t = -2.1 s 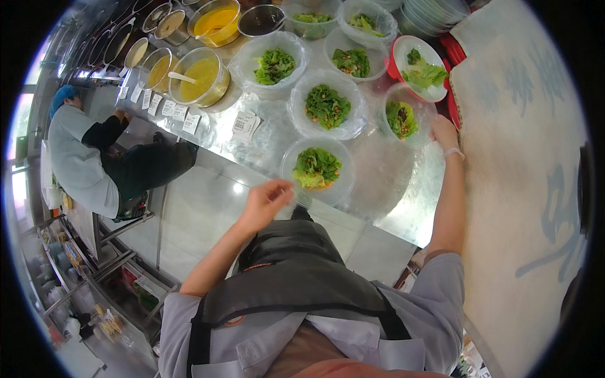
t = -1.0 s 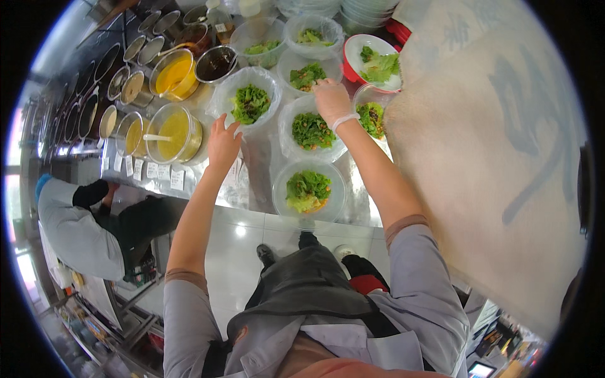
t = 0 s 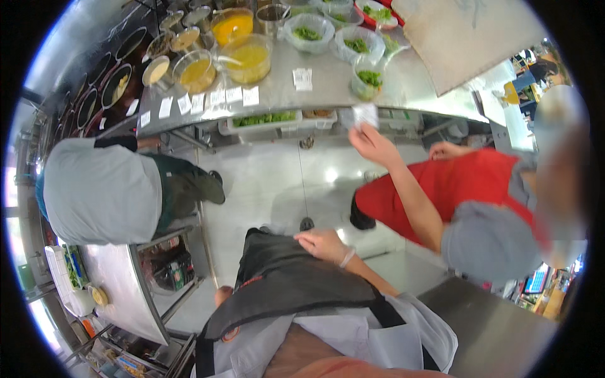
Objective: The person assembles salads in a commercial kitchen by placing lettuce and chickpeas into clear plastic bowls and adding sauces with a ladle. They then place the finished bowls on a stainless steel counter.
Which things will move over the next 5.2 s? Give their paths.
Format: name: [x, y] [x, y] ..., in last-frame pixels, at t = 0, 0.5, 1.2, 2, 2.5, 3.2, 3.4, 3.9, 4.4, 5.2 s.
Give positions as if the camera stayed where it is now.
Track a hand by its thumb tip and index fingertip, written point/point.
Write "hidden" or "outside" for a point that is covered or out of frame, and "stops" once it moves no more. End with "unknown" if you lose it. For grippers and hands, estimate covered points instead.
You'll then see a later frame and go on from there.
left hand: [232, 289]/[230, 288] [197, 286]/[200, 285] [209, 308]/[210, 307] [175, 315]/[163, 310] [166, 316]/[149, 319] [158, 320]/[152, 317] [160, 310]/[158, 307] [182, 300]/[182, 297] [185, 307]/[185, 303] [204, 306]/[204, 304]
right hand: [301, 239]/[298, 236] [272, 293]/[271, 290] [289, 324]/[287, 320] [291, 330]/[291, 326] [309, 323]/[309, 320] [314, 317]/[314, 316] [314, 317]/[314, 317] [314, 318]/[314, 317] [314, 305]/[317, 304] [326, 144]/[324, 138]

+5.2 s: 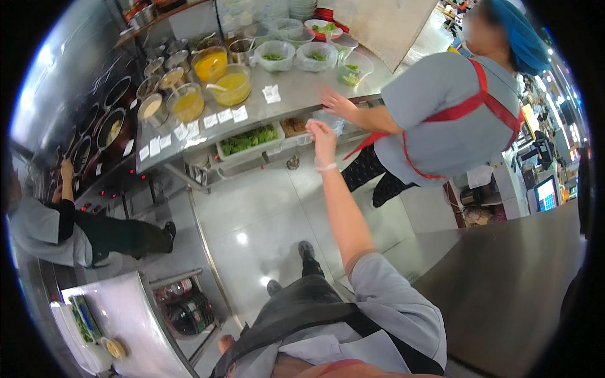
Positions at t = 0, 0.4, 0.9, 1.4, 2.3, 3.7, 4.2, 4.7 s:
clear plastic bowl of lettuce and chickpeas: [354, 72] [355, 69] [351, 73] [344, 78] [301, 81] stops
left hand: [233, 338]/[232, 337] [238, 337]/[238, 338] [239, 339]/[239, 340] [237, 335]/[237, 336] [276, 351]/[276, 350] [260, 344]/[259, 345] [272, 343]/[266, 341] [278, 339]/[272, 336]
right hand: [314, 127]/[311, 124] [357, 85]/[361, 76] [357, 79]/[356, 80] [348, 88]/[350, 84] [306, 54]/[300, 49] [333, 226]/[337, 231] [335, 218]/[340, 222] [336, 214]/[336, 217]

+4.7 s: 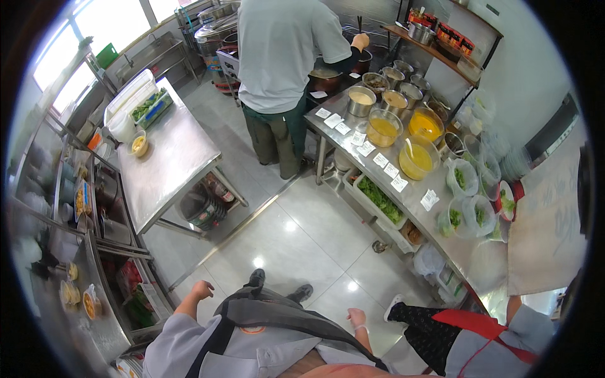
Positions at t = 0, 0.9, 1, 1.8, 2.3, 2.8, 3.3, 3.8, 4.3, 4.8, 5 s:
clear plastic bowl of lettuce and chickpeas: [500, 228] [500, 228] [500, 228] [500, 228] [500, 228] [500, 228] [496, 228] [492, 242] [484, 257] [482, 268] [487, 269]
left hand: [212, 297]/[213, 290] [213, 288]/[209, 292] [214, 288]/[209, 293] [215, 286]/[207, 292] [207, 282]/[209, 279] [235, 285]/[232, 283] [249, 306]/[248, 302] [282, 297]/[272, 301] [293, 288]/[282, 291] [298, 280]/[289, 284] [300, 279]/[289, 280]
right hand: [350, 309]/[346, 311] [344, 308]/[341, 314] [344, 308]/[341, 314] [344, 308]/[341, 312] [348, 302]/[344, 305] [457, 269]/[453, 268] [498, 239]/[492, 239] [492, 258]/[487, 257] [482, 275]/[478, 274] [478, 289]/[478, 285] [482, 291]/[483, 287]

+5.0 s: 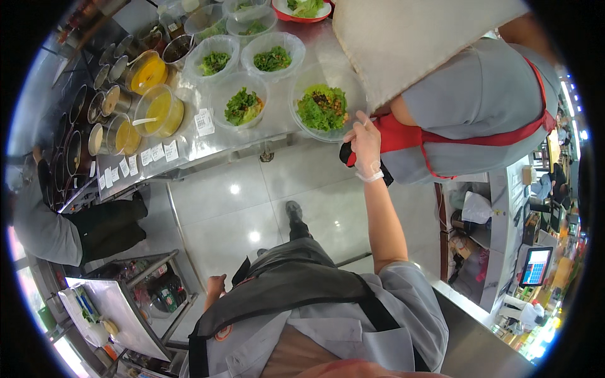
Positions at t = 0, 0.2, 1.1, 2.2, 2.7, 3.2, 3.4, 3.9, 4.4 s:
clear plastic bowl of lettuce and chickpeas: [326, 104] [328, 102] [321, 96] [317, 119] [287, 156] [251, 206] [235, 227] [199, 292] [211, 319]
left hand: [226, 275]/[224, 284] [224, 273]/[223, 283] [226, 275]/[225, 286] [230, 279]/[229, 288] [229, 275]/[230, 279] [218, 246]/[220, 234] [218, 252]/[212, 237] [194, 301]/[183, 286] [198, 318]/[192, 303]
right hand: [357, 125]/[358, 113] [354, 122]/[356, 111] [354, 118]/[355, 107] [349, 138]/[349, 126] [322, 167]/[320, 153] [291, 202]/[285, 187] [277, 217]/[270, 200] [236, 278]/[232, 259] [231, 298]/[233, 285]

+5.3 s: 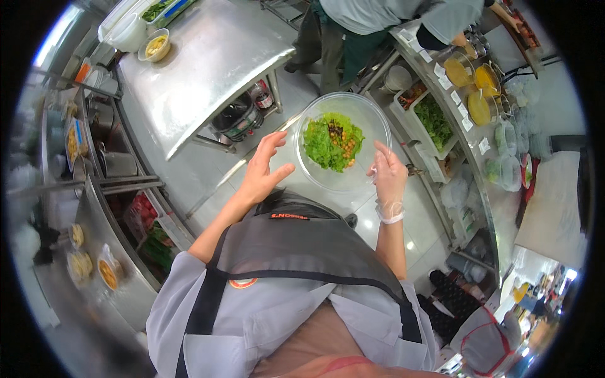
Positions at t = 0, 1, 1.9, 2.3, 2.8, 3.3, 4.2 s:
clear plastic bowl of lettuce and chickpeas: [338, 141] [249, 135] [43, 135] [35, 145] [38, 144] hidden hidden
left hand: [294, 168]/[284, 133] [200, 145]/[224, 115] [37, 152]/[45, 145] [27, 152]/[32, 152] [45, 140]/[46, 140] [158, 138]/[159, 120] [180, 136]/[172, 119]
right hand: [378, 156]/[375, 146] [302, 160]/[307, 151] [173, 132]/[177, 128] [149, 125]/[154, 122] [145, 145]/[153, 142] [197, 211]/[200, 211] [281, 245]/[281, 242]

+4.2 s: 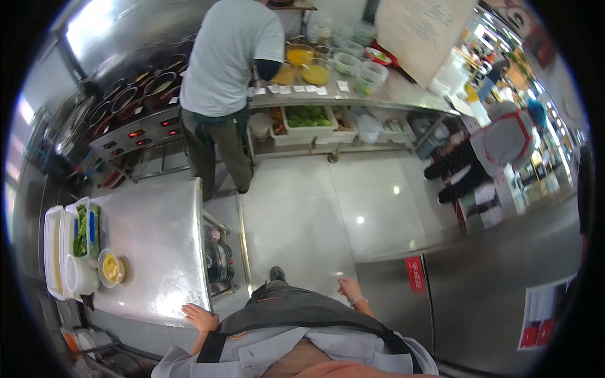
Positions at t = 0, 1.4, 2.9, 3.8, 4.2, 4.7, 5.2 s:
left hand: [200, 309]/[184, 302] [213, 311]/[188, 305] [214, 313]/[190, 307] [201, 307]/[189, 302] [199, 310]/[188, 306] [198, 301]/[186, 301] [201, 296]/[186, 295]
right hand: [340, 281]/[337, 282] [351, 275]/[352, 275] [350, 266]/[352, 265] [352, 260]/[355, 263] [341, 266]/[340, 273] [357, 251]/[356, 257] [363, 262]/[363, 267]

